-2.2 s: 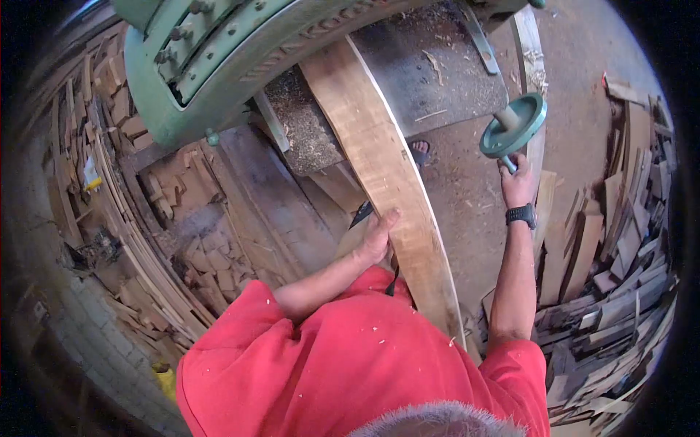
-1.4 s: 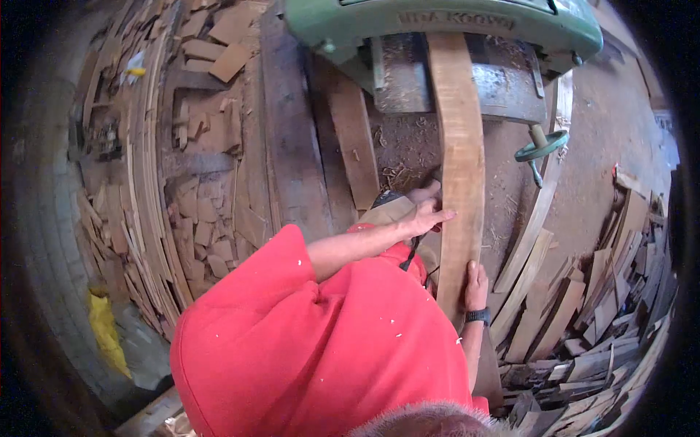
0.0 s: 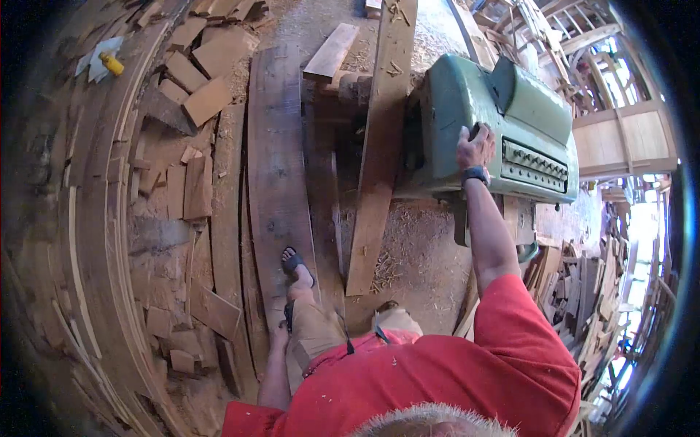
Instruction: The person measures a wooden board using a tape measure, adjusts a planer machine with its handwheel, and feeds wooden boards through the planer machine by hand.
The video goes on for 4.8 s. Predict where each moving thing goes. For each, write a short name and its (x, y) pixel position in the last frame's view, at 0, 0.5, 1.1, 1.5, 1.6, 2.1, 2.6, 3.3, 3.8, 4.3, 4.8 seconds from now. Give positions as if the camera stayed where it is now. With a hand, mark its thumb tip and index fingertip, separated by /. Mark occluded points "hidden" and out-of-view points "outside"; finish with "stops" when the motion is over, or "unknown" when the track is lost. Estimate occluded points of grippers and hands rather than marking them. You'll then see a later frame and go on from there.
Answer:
long wooden board: (511, 219) (511, 219) (511, 219) (511, 219) (511, 219) (511, 219) (511, 219) (511, 219) (511, 219) (511, 219) (459, 29)
left hand: (285, 319)/(285, 321) (261, 268)/(265, 271) (216, 194)/(219, 200) (212, 112)/(215, 120) (212, 105)/(215, 113) (215, 50)/(214, 58) (233, 28)/(231, 33) outside outside outside outside
right hand: (464, 130)/(481, 125) (457, 130)/(484, 117) (458, 125)/(484, 111) (437, 86)/(468, 77) (435, 76)/(466, 70) (437, 79)/(467, 75) (434, 76)/(469, 79) (328, 22)/(347, 27) outside outside (475, 38)/(469, 44)

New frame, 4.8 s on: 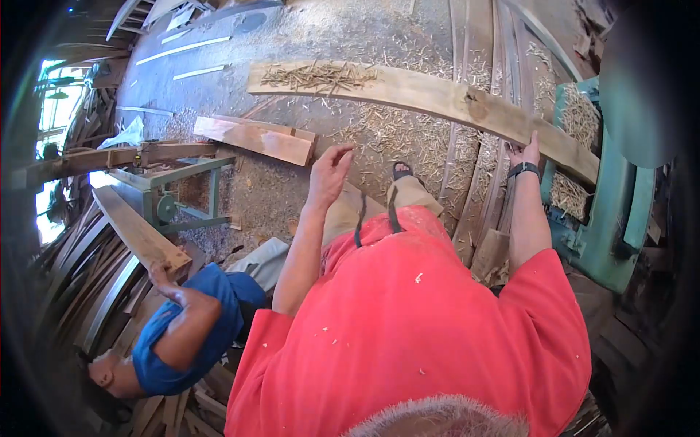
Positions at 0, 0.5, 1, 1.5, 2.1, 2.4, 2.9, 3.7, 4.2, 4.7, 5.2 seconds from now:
long wooden board: (476, 107) (468, 122) (459, 130) (469, 135) (427, 125) (418, 128) (413, 127) (432, 126) (443, 124) (425, 117) (421, 114)
left hand: (352, 158)/(351, 150) (363, 88)/(363, 64) (307, 51)/(306, 48) (438, 92)/(420, 87) (356, 83)/(346, 82) (342, 80)/(330, 83) (341, 71)/(338, 82) (407, 81)/(393, 82) (385, 78)/(374, 75) (366, 73)/(355, 77) (403, 78)/(386, 83)
right hand: (535, 131)/(525, 132) (534, 134)/(527, 134) (515, 129)/(505, 133) (500, 128)/(487, 126) (447, 116)/(435, 113) (480, 121)/(470, 118) (462, 112)/(458, 116) (429, 101)/(426, 104) (463, 117)/(451, 113) (470, 108)/(466, 111) (450, 99)/(447, 103)

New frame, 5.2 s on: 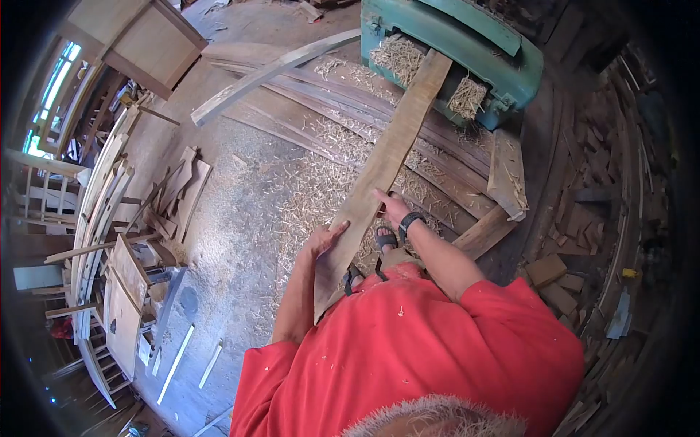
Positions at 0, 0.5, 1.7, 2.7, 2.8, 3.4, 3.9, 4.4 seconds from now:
long wooden board: (361, 210) (354, 219) (349, 214) (340, 225) (339, 225) (333, 227) (331, 231) (327, 230)
left hand: (345, 225)/(338, 237) (336, 242)/(326, 249) (310, 279)/(302, 279) (291, 287)/(292, 299) (294, 278)/(296, 292) (300, 266)/(297, 277) (293, 283)/(292, 292) (285, 298)/(280, 307)
right hand: (375, 191)/(374, 193) (370, 204)/(367, 210) (388, 151)/(387, 154) (369, 179)/(367, 182) (367, 183)/(366, 185) (357, 192)/(353, 198) (367, 162)/(366, 165) (356, 179)/(356, 182)

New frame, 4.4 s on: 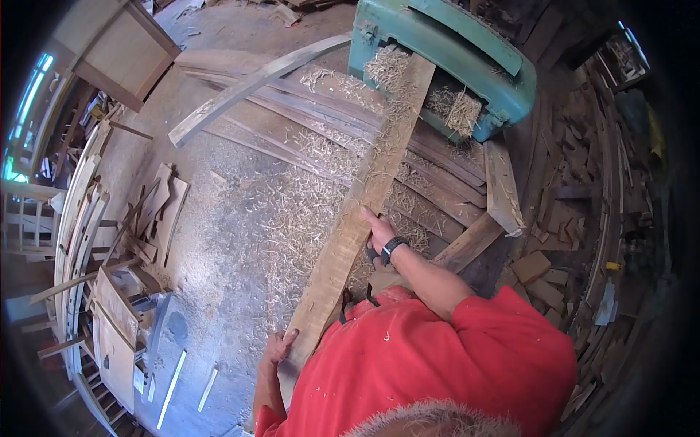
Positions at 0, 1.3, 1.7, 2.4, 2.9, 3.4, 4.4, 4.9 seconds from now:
long wooden board: (334, 262) (331, 273) (332, 280) (342, 254) (350, 210) (370, 186) (332, 114) (365, 35)
left hand: (296, 333)/(289, 340) (275, 366)/(274, 373) (276, 378)/(273, 381) (286, 337)/(282, 342) (305, 269)/(299, 292) (330, 215)/(327, 229) (212, 385)/(202, 335) (102, 415)/(57, 351)
right hand: (363, 209)/(360, 210) (334, 265)/(331, 261) (328, 282)/(326, 277) (357, 231)/(357, 224) (343, 310)/(335, 295) (345, 312)/(326, 288) (384, 102)/(351, 105) (416, 20)/(364, 27)

